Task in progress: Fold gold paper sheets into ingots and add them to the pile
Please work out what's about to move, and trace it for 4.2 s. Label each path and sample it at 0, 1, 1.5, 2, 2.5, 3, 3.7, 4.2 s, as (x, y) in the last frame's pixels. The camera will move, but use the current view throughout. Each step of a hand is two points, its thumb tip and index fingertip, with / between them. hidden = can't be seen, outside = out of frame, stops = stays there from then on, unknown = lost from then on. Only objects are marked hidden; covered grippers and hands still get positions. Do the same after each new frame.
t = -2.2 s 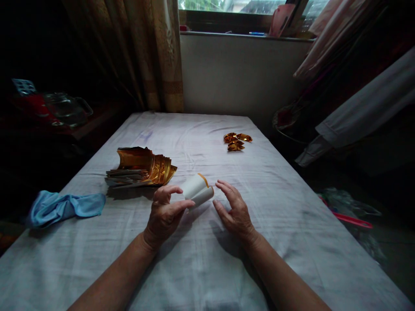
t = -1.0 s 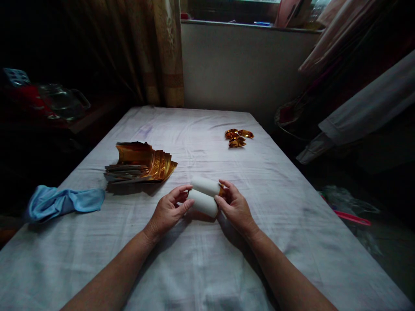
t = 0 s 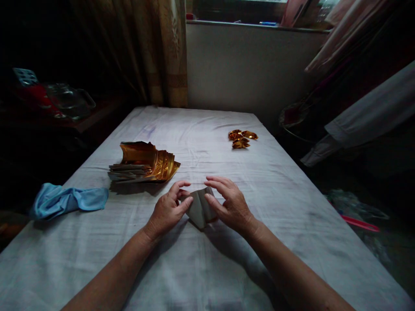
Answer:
gold foil paper sheet with white backing: (200, 208) (197, 216) (199, 209) (205, 205) (206, 207) (206, 205) (206, 199) (206, 200)
left hand: (192, 198)/(190, 186) (198, 202)/(192, 185) (194, 201)/(195, 187) (207, 228)/(208, 216) (205, 229)/(207, 215) (204, 223)/(209, 211) (197, 211)/(199, 212) (197, 212)/(199, 211)
right hand: (208, 195)/(203, 185) (206, 200)/(206, 200) (210, 197)/(210, 199) (222, 199)/(215, 194) (222, 207)/(214, 199) (218, 211)/(212, 198) (216, 211)/(213, 202) (216, 212)/(215, 204)

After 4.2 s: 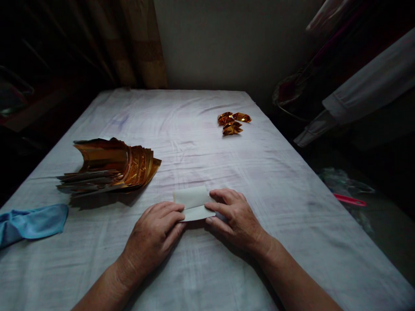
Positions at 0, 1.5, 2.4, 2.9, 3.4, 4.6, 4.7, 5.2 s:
left hand: (183, 222)/(185, 220) (186, 222)/(186, 220) (183, 219)/(185, 219) (183, 219)/(186, 219) (182, 219)/(185, 219) (193, 227)/(195, 209) (194, 228)/(195, 210) (192, 222)/(195, 208)
right hand: (207, 217)/(205, 207) (210, 206)/(208, 208) (214, 204)/(208, 195) (213, 204)/(208, 196) (211, 204)/(208, 196) (214, 198)/(208, 195) (216, 195)/(208, 186) (199, 200)/(199, 193)

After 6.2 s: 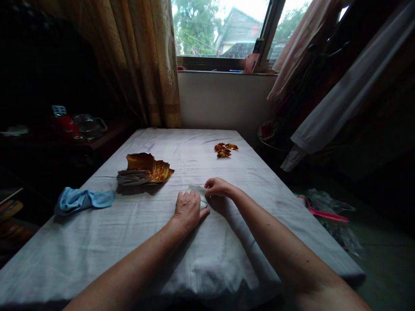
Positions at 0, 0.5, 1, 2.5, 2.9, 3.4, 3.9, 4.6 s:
gold foil paper sheet with white backing: (198, 196) (196, 197) (189, 192) (181, 198) (181, 199) (182, 198) (186, 198) (186, 198)
left hand: (208, 210)/(197, 202) (189, 201)/(194, 202) (180, 200)/(189, 197) (173, 204)/(170, 210) (173, 204)/(170, 210) (175, 204)/(172, 209) stops
right hand: (201, 192)/(202, 190) (211, 201)/(198, 196) (198, 199)/(192, 198) (193, 198)/(195, 201) (193, 196)/(196, 200) (194, 199)/(197, 203) (199, 200)/(200, 204) (199, 200)/(201, 205)

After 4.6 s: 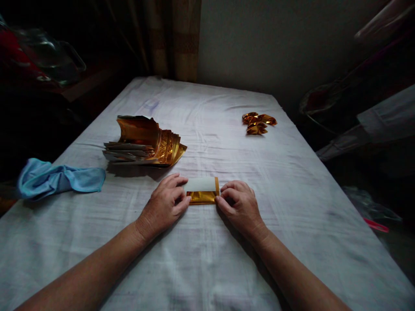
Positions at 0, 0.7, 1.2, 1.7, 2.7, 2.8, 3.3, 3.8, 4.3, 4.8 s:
gold foil paper sheet with white backing: (202, 191) (201, 190) (201, 189) (201, 190) (199, 190) (200, 190) (201, 191) (200, 201) (199, 194) (204, 190)
left hand: (187, 195)/(183, 203) (187, 196)/(184, 202) (193, 202)/(204, 200) (188, 206)/(201, 201) (180, 207)/(195, 203) (180, 207)/(195, 203) (173, 211)/(187, 206) (165, 197)/(176, 199) (186, 187)/(192, 176) (187, 197)/(195, 190)
right hand: (219, 196)/(221, 202) (219, 196)/(221, 202) (219, 196)/(217, 195) (212, 199)/(208, 201) (208, 210)/(197, 202) (211, 211)/(200, 202) (227, 211)/(215, 200) (231, 207)/(223, 195) (206, 226)/(204, 209) (200, 211)/(213, 189)

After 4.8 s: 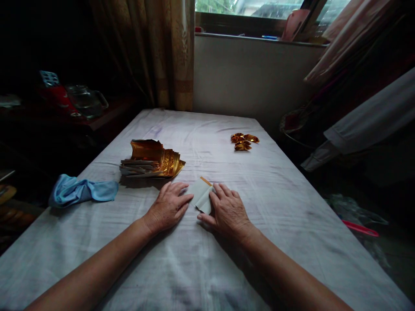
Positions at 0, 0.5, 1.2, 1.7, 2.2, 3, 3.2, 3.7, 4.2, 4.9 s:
gold foil paper sheet with white backing: (201, 196) (201, 196) (220, 191) (215, 191) (215, 190) (203, 207) (202, 208) (200, 201) (200, 201) (201, 205)
left hand: (187, 202)/(193, 197) (184, 207)/(194, 190) (215, 204)/(221, 189) (203, 205)/(215, 194) (203, 200)/(220, 194) (192, 212)/(196, 213) (189, 215)/(193, 215) (189, 208)/(194, 205) (186, 204)/(190, 191) (190, 207)/(189, 206)
right hand: (198, 214)/(208, 196) (210, 206)/(205, 207) (234, 200)/(226, 198) (216, 209)/(214, 198) (223, 200)/(214, 194) (211, 227)/(204, 210) (216, 222)/(207, 215) (215, 212)/(209, 212) (213, 205)/(210, 210) (213, 205)/(214, 212)

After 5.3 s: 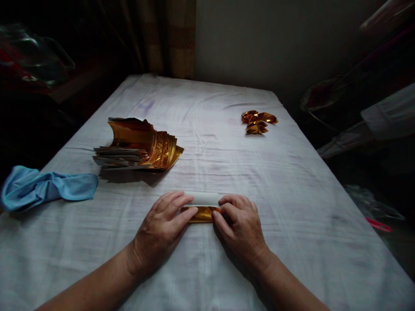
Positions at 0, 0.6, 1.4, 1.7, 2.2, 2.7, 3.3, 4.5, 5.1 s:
left hand: (187, 216)/(197, 210) (205, 246)/(212, 221) (204, 245)/(211, 220) (203, 245)/(212, 221) (203, 245)/(212, 221) (203, 244)/(212, 220) (203, 244)/(211, 220) (203, 244)/(211, 223) (176, 243)/(187, 223)
right hand: (217, 210)/(218, 217) (217, 209)/(219, 217) (217, 209)/(219, 217) (218, 209)/(220, 217) (217, 209)/(220, 216) (217, 208)/(220, 215) (216, 210)/(216, 209) (208, 234)/(209, 207) (208, 233)/(209, 206)

